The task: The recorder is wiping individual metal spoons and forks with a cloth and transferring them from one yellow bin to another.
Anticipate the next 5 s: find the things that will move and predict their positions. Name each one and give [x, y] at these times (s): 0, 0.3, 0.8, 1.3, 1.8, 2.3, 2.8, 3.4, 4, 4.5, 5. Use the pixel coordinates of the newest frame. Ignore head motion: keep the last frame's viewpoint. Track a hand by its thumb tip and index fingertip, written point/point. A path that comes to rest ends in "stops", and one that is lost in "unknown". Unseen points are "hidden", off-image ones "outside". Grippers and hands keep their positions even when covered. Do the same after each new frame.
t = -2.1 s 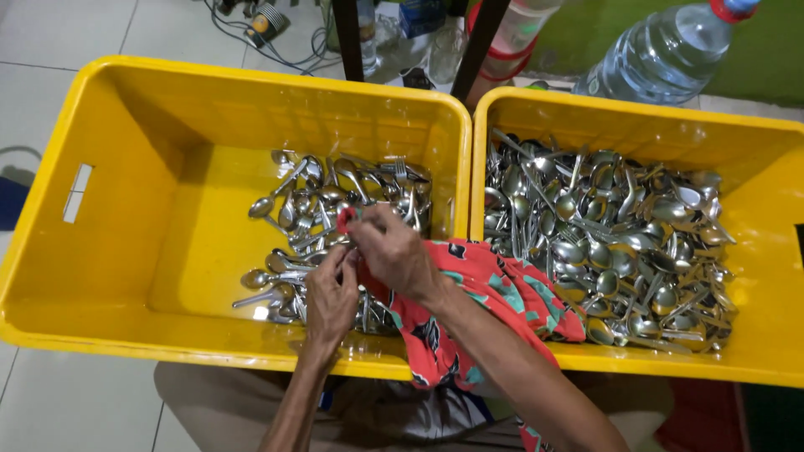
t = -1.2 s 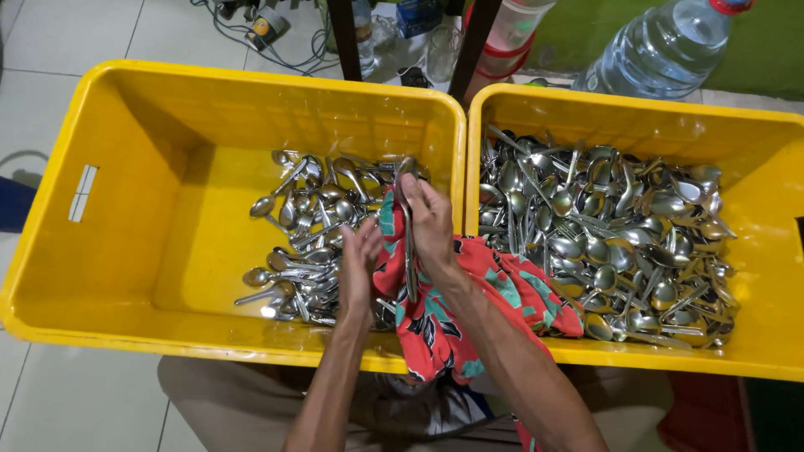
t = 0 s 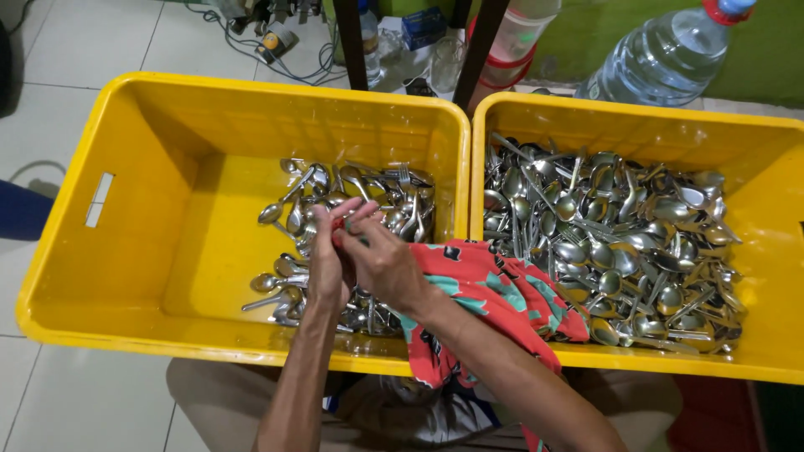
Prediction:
red floral cloth: [484, 301] [470, 303] [466, 310] [467, 310] [477, 308] [483, 301] [476, 300] [480, 311] [472, 309] [465, 304] [461, 326]
large metal spoon: [352, 226] [351, 258] [348, 223] [333, 203] [302, 218] [350, 246] [353, 236] [333, 255] [294, 254] hidden hidden
left hand: [311, 207]/[353, 196] [305, 202]/[332, 195] [315, 193]/[338, 198] [322, 193]/[341, 196] [296, 208]/[316, 202] [342, 260]/[368, 262] [352, 268]/[359, 259] [313, 223]/[340, 215] [237, 206]/[256, 209] [380, 192]/[374, 175] [368, 282]/[362, 272]
right hand: [346, 241]/[337, 234] [365, 229]/[357, 226] [359, 245]/[356, 258] [364, 234]/[360, 249] [369, 241]/[361, 247] [371, 213]/[376, 218] [368, 213]/[373, 214] [358, 239]/[350, 242] [348, 275]/[342, 282] [359, 256]/[350, 254] [442, 280]/[435, 272]

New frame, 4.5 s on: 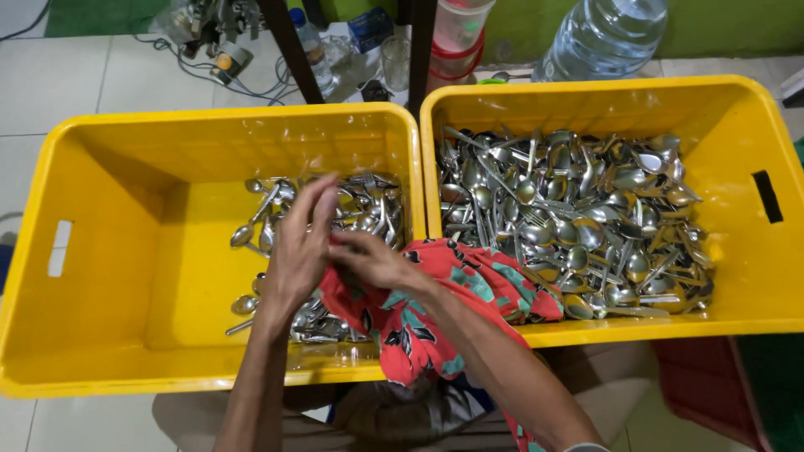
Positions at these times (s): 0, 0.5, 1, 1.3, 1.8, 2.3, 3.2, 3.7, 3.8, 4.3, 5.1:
red floral cloth: [442, 301] [435, 324] [449, 384] [473, 405] [506, 371] [547, 368] [478, 287] [494, 292] [495, 293] [495, 299] [487, 299]
large metal spoon: hidden hidden hidden hidden hidden hidden hidden hidden hidden [304, 229] [343, 275]
left hand: [337, 203]/[335, 186] [339, 291]/[334, 282] [366, 419]/[374, 380] [390, 418]/[401, 388] [497, 412]/[511, 386] [458, 396]/[454, 349] [298, 261]/[294, 254] [290, 256]/[284, 256] [278, 254]/[270, 257] [283, 263]/[290, 266] [334, 290]/[348, 302]
right hand: [333, 266]/[325, 266] [411, 281]/[406, 274] [508, 365]/[513, 359] [589, 348]/[583, 353] [599, 381]/[570, 348] [672, 322]/[693, 308] [413, 223]/[408, 233] [410, 224]/[408, 230] [410, 221]/[408, 227] [403, 221]/[405, 219] [361, 250]/[363, 251]

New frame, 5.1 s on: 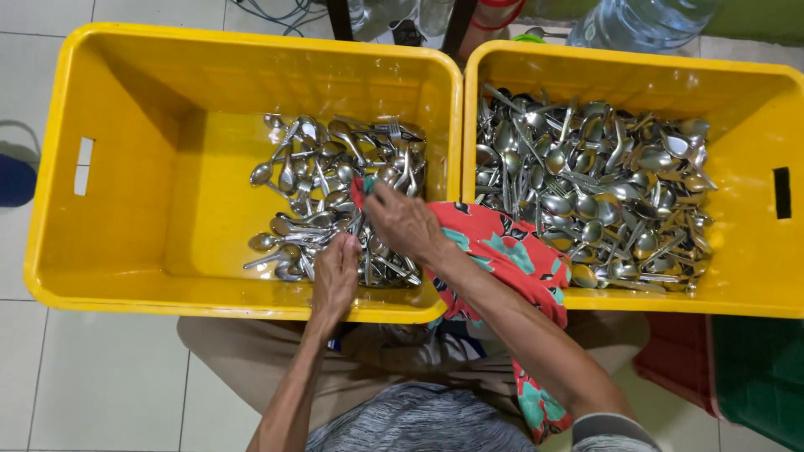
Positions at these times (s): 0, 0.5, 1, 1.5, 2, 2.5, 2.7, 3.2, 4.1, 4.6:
large metal spoon: [356, 226] [357, 228] [360, 226] [366, 210] [357, 227] [362, 211] [360, 210] [358, 221] [362, 192] [397, 201]
left hand: [346, 241]/[360, 253] [351, 241]/[365, 253] [354, 241]/[364, 252] [347, 241]/[365, 246] [351, 239]/[368, 248] [349, 237]/[368, 248] [347, 240]/[360, 245] [351, 242]/[363, 254] [357, 230]/[368, 232] [387, 221]/[388, 226]
right hand: [376, 202]/[377, 204] [381, 190]/[379, 186] [376, 203]/[374, 197] [395, 165]/[394, 164] [374, 204]/[374, 203] [386, 184]/[385, 178] [394, 177]/[390, 167] [371, 196]/[360, 192] [399, 193]/[401, 197] [399, 216]/[406, 191]

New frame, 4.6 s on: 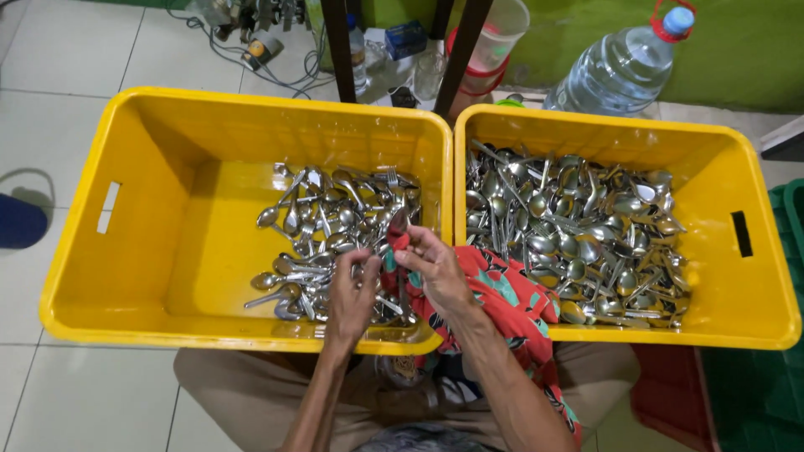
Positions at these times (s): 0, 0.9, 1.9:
red floral cloth: [496, 299] [437, 302] [474, 298]
large metal spoon: [387, 239] [445, 198] [381, 284]
left hand: [378, 257]/[379, 262] [330, 274]/[346, 278] [355, 273]/[380, 282]
right hand: [388, 252]/[395, 229] [479, 186]/[469, 186] [400, 254]/[393, 258]

